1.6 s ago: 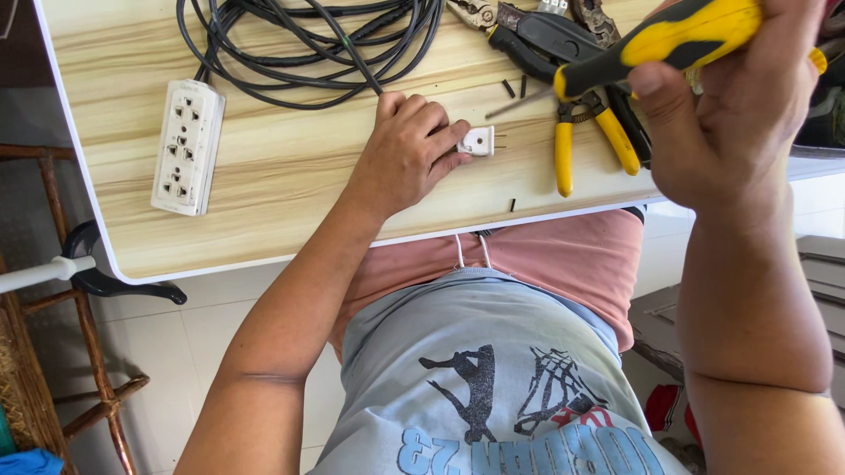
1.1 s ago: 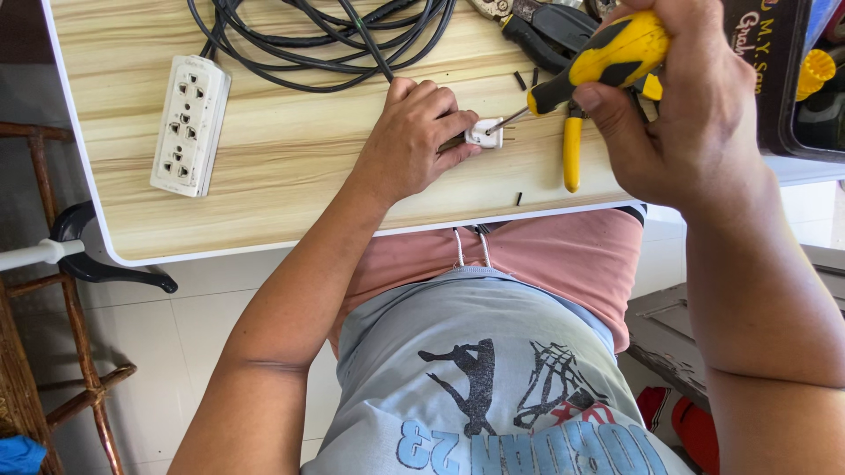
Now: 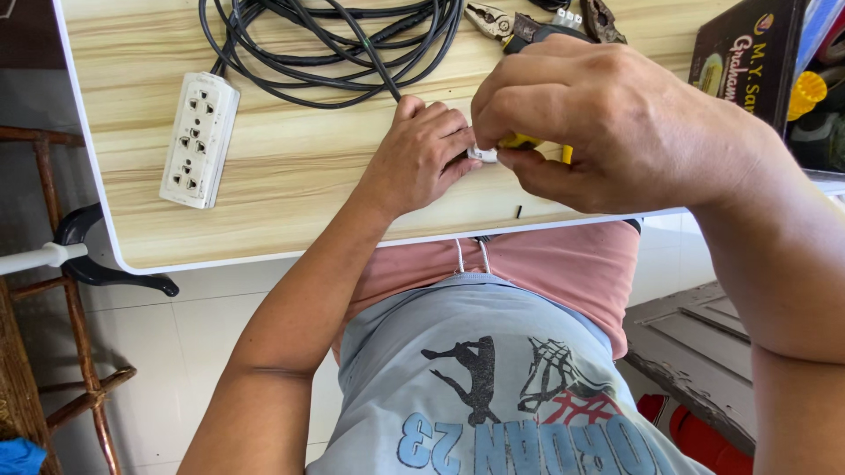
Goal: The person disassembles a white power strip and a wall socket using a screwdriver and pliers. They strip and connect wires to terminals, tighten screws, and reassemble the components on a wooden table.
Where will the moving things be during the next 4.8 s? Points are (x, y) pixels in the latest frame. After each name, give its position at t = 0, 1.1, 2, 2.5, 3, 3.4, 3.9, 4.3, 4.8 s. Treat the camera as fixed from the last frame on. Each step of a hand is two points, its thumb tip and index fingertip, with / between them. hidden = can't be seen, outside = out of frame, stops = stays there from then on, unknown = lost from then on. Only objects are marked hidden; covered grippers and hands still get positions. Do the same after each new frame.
yellow and black screwdriver: (520, 139) (524, 108) (508, 144) (514, 133) (521, 121) (529, 104) (520, 123) (526, 115) (518, 116)
right hand: (514, 152)/(499, 137) (519, 129)/(604, 121) (529, 157)/(558, 140) (536, 167)/(522, 152) (532, 135)/(534, 96) (525, 131)/(537, 58) (528, 124)/(544, 51) (532, 108)/(546, 48) (536, 114)/(537, 66)

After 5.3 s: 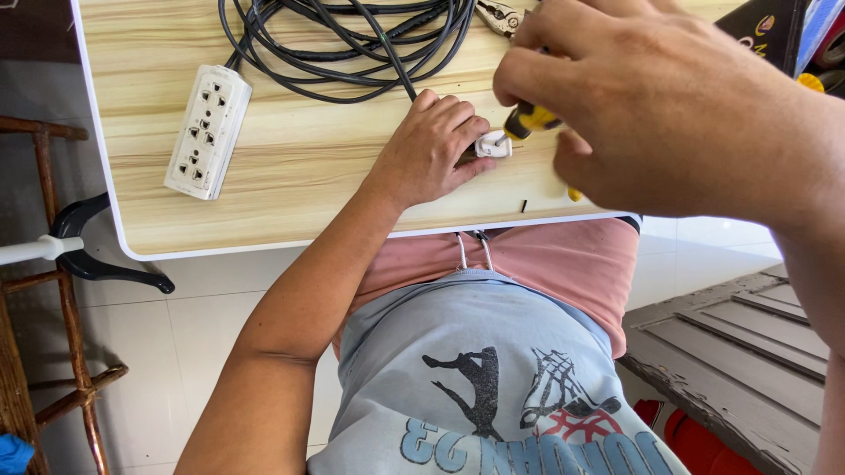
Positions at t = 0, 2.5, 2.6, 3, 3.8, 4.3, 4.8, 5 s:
yellow and black screwdriver: (531, 119) hidden (561, 78) (633, 29) (541, 103) (533, 111) (535, 89) (535, 89)
white plug cover: (495, 145) (490, 132) (491, 130) (490, 128) (488, 113) (479, 101) stops
white plug body on black cord: (492, 149) (487, 135) (488, 134) (487, 131) (483, 146) (476, 159) (477, 156) (479, 148)
left hand: (493, 165)/(482, 128) (491, 151)/(480, 117) (492, 152)/(481, 117) (490, 149)/(477, 117) (490, 130)/(474, 101) (483, 115)/(464, 92) (473, 115)/(460, 87) (466, 108)/(460, 84)

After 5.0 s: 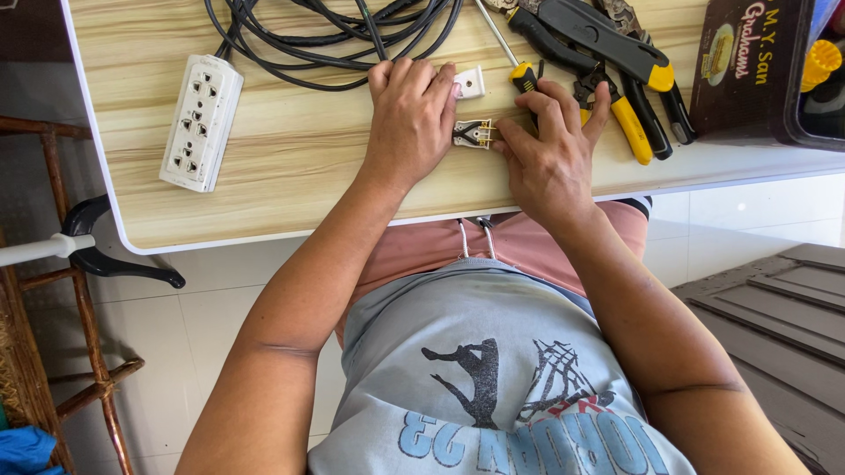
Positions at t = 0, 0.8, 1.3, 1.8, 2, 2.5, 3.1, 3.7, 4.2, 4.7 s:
white plug body on black cord: (473, 133) (475, 122) (474, 119) (475, 120) (473, 113) (475, 121) (475, 123) (479, 124) (485, 126) (498, 118)
brass plug prong: (487, 123) (490, 112) (491, 109) (490, 110) (486, 102) (491, 110) (493, 113) (493, 115) hidden hidden
left hand: (459, 92)/(452, 67) (461, 123)/(447, 121) (452, 104)/(449, 111) (452, 114)/(447, 114) (448, 116)/(446, 112) (456, 121)/(457, 109) (446, 127)/(460, 111) (453, 125)/(452, 124) (463, 128)/(461, 115) (480, 127)/(475, 110)
right hand: (487, 133)/(491, 119) (497, 122)/(496, 104) (492, 122)/(495, 105) (491, 122)/(491, 101) (494, 114)/(495, 92) (493, 114)/(494, 97) (494, 116)/(492, 94) (487, 132)/(498, 100) (498, 129)/(490, 101) (489, 115)/(497, 81)

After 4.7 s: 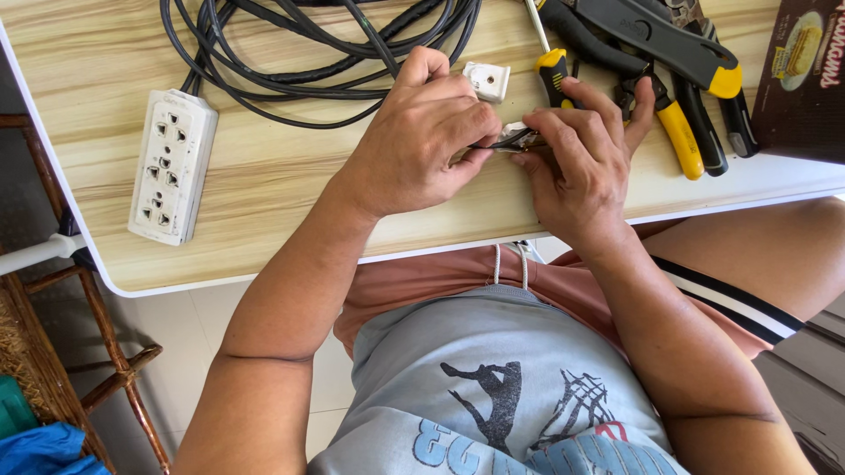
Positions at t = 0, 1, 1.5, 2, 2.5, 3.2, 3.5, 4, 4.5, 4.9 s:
white plug body on black cord: (514, 137) (519, 137) (513, 133) (535, 128) (520, 126) (528, 145) (530, 149) (528, 148) (522, 141) (518, 138)
brass plug prong: hidden hidden (531, 128) (572, 126) (554, 127) (549, 123) (556, 91) stops
left hand: (493, 146)/(486, 135) (487, 135)/(495, 124) (490, 143)/(488, 118) (519, 154)/(521, 108) (522, 136)/(521, 112) (511, 120)/(528, 123) (505, 126)/(525, 132) (505, 133)/(527, 130) (512, 134)/(523, 124) (510, 130)/(509, 120)
right hand: (504, 132)/(514, 96) (518, 151)/(529, 119) (505, 151)/(537, 94) (532, 153)/(584, 101) (538, 136)/(549, 124) (556, 116)/(561, 106) (576, 82)/(578, 73) (581, 54)/(578, 53) (588, 65)/(577, 66) (596, 72)/(592, 81)

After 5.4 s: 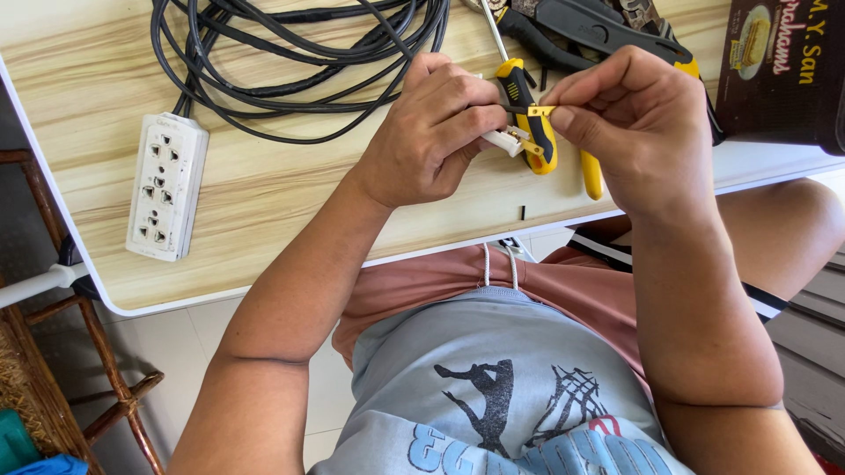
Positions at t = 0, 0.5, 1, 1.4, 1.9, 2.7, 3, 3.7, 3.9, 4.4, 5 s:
white plug body on black cord: (504, 141) (510, 156) (512, 154) (513, 159) (514, 165) (515, 163) (511, 162) (505, 163) (507, 162) (525, 127) (469, 167)
brass plug prong: (539, 111) (537, 135) (535, 145) (529, 148) (528, 150) (526, 147) (519, 146) (515, 148) (514, 147) hidden hidden
left hand: (493, 136)/(504, 123) (502, 140)/(507, 142) (486, 140)/(488, 158) (494, 148)/(489, 171) (497, 154)/(493, 172) (498, 163)/(493, 167) (503, 161)/(495, 161) (486, 160)/(467, 184) (488, 161)/(466, 183) (509, 167)/(501, 152) (457, 167)/(440, 161)
right hand: (558, 113)/(574, 100) (555, 132)/(575, 139) (545, 144)/(557, 147) (540, 146)/(550, 147) (541, 152)/(552, 145) (538, 150)/(546, 151) (534, 159)/(528, 150) (522, 155)/(509, 151) (522, 148)/(510, 145) (525, 130)/(530, 116) (484, 167)/(489, 155)

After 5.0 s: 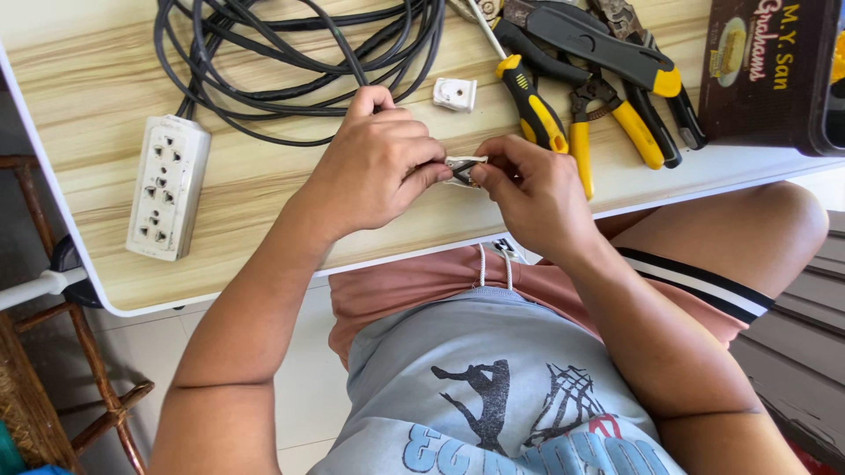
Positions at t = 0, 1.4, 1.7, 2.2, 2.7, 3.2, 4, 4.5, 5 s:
white plug cover: (454, 94) (454, 174) (454, 172) (449, 172) (456, 172) (458, 175) (471, 163) (474, 159) (472, 156)
white plug body on black cord: (463, 172) (461, 168) (461, 167) (463, 168) (470, 168) (473, 168) (482, 163) (479, 158) (472, 158)
left hand: (451, 171)/(434, 165) (455, 172)/(441, 148) (444, 154)/(450, 146) (450, 162)/(455, 146) (456, 159)/(457, 147) (452, 162)/(451, 157) (468, 177)/(465, 157) (474, 180)/(462, 155) (475, 175)/(468, 131)
right hand: (478, 171)/(482, 159) (476, 189)/(474, 165) (478, 187)/(473, 163) (483, 185)/(472, 161) (485, 178)/(483, 156) (483, 185)/(488, 164) (491, 178)/(500, 157) (492, 171)/(494, 160) (496, 175)/(488, 161)

